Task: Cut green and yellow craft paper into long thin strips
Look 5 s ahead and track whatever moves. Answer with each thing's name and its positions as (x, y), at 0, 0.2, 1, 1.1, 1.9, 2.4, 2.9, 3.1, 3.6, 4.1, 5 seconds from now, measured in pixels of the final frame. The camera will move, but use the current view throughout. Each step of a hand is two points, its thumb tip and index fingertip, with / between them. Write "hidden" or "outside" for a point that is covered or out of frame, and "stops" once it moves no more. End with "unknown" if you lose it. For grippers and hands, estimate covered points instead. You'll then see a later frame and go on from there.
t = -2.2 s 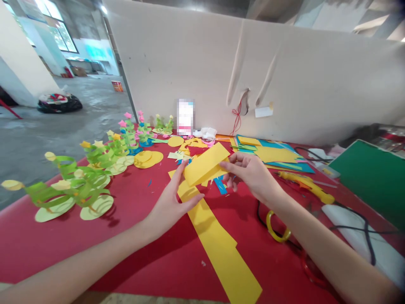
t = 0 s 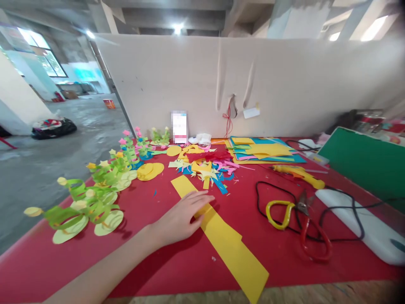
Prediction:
long yellow paper strip: (218, 232) (214, 232) (236, 171) (243, 161) (207, 201) (193, 205) (198, 194) (200, 193) (190, 190) (189, 180) (194, 210)
narrow folded yellow paper piece: hidden hidden (220, 206) (220, 206) (220, 206) (220, 206) (220, 206) (220, 206) (227, 185) (272, 147) hidden
left hand: (203, 217)/(217, 201) (201, 218)/(214, 201) (184, 176)/(182, 177) (178, 171)/(177, 173) (232, 163)/(246, 173) (231, 165)/(236, 153) (238, 159)/(244, 156) (234, 157)/(241, 149) (221, 145)/(225, 139) (221, 146)/(224, 142) (242, 159)/(245, 154)

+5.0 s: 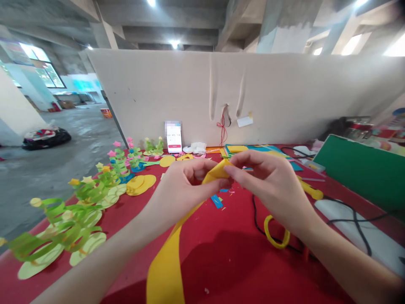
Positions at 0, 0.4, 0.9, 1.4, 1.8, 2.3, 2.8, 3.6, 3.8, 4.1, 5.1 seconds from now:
long yellow paper strip: (168, 253) (178, 231) (199, 226) (199, 227) (199, 227) (196, 228) (204, 232) (193, 225) (204, 225) (193, 228) (190, 254)
left hand: (231, 178)/(235, 171) (224, 173)/(235, 169) (221, 170)/(229, 175) (219, 170)/(229, 176) (222, 173)/(232, 181) (220, 172)/(229, 180) (221, 171)/(224, 184) (222, 172)/(224, 184) (222, 174)/(222, 182) (223, 190)/(215, 202) (219, 220)/(213, 236)
right hand: (229, 168)/(226, 170) (227, 176)/(229, 174) (234, 179)/(236, 181) (236, 180)/(237, 181) (237, 181)/(235, 176) (234, 182)/(234, 178) (237, 173)/(237, 173) (235, 163)/(238, 165) (237, 159)/(240, 163) (232, 182)/(229, 183) (248, 198)/(248, 207)

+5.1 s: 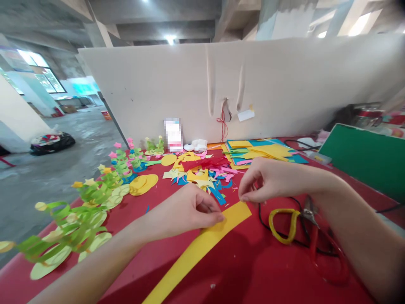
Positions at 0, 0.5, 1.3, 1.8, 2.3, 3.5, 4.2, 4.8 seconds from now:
long yellow paper strip: (193, 253) (195, 276) (188, 284) (184, 291) (176, 298) outside (176, 298) outside
left hand: (221, 218)/(216, 234) (217, 233)/(207, 244) (218, 241)/(205, 256) (217, 246)/(211, 260) (217, 254)/(210, 278) (180, 267)/(175, 295) (201, 279)/outside (205, 284)/outside
right hand: (250, 194)/(251, 203) (228, 225)/(221, 231) (248, 221)/(243, 225) (223, 233)/(223, 240) (226, 235)/(227, 244) (205, 179)/(202, 176) (227, 249)/(234, 259) (222, 281)/(226, 288)

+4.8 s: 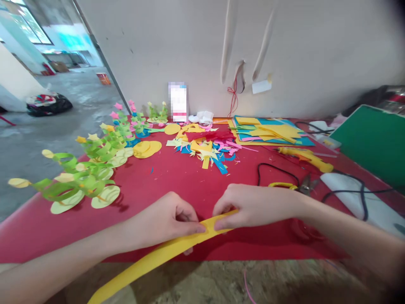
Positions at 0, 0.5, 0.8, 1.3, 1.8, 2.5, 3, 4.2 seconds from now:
long yellow paper strip: (184, 241) (214, 223) (225, 213) (256, 199) (251, 214) (243, 190) (252, 215) (261, 201)
thin pink paper sliver: (247, 286) (247, 286) (247, 286) (247, 286) (247, 286) (246, 292) (239, 168) (238, 166)
left hand: (205, 227)/(194, 246) (194, 226)/(181, 243) (197, 223)/(186, 237) (161, 201)/(160, 212) (204, 205)/(206, 208) (201, 198)/(201, 202) (197, 208)/(200, 208) (201, 193)/(203, 197)
right hand: (222, 226)/(224, 232) (237, 218)/(247, 236) (233, 214)/(233, 222) (257, 199)/(262, 217) (232, 213)/(228, 206) (250, 275)/(253, 277) (234, 156)/(233, 159) (239, 197)/(244, 211)

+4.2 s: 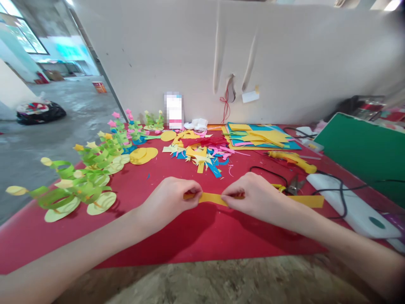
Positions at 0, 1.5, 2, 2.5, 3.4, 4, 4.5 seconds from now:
long yellow paper strip: (250, 200) (252, 198) (257, 196) (249, 193) (210, 161) (189, 191) (199, 202)
left hand: (195, 195)/(197, 199) (205, 198)/(211, 196) (195, 195)/(200, 200) (205, 201)/(206, 205) (176, 170)/(179, 164) (190, 192)/(192, 195) (202, 204)/(203, 206)
right hand: (231, 198)/(235, 210) (226, 199)/(232, 213) (224, 197)/(234, 211) (220, 192)/(212, 196) (239, 157)/(236, 159) (232, 173)/(227, 175) (217, 197)/(212, 196)

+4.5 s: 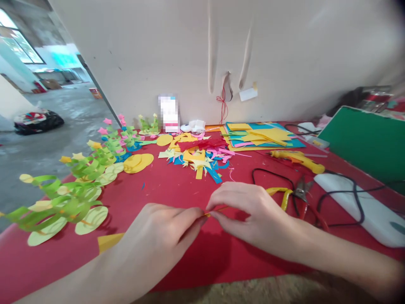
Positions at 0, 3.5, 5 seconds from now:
long yellow paper strip: (196, 220) (263, 210) (219, 204)
right hand: (217, 213)/(211, 213) (252, 199)/(251, 211) (205, 209)/(201, 195)

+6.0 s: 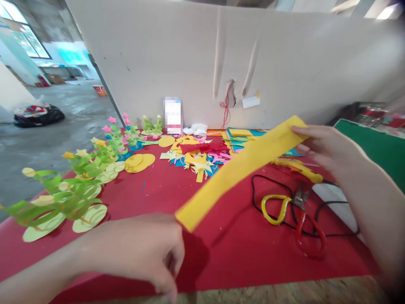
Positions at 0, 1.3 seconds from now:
left hand: (193, 288)/(173, 291) (246, 199)/(255, 195)

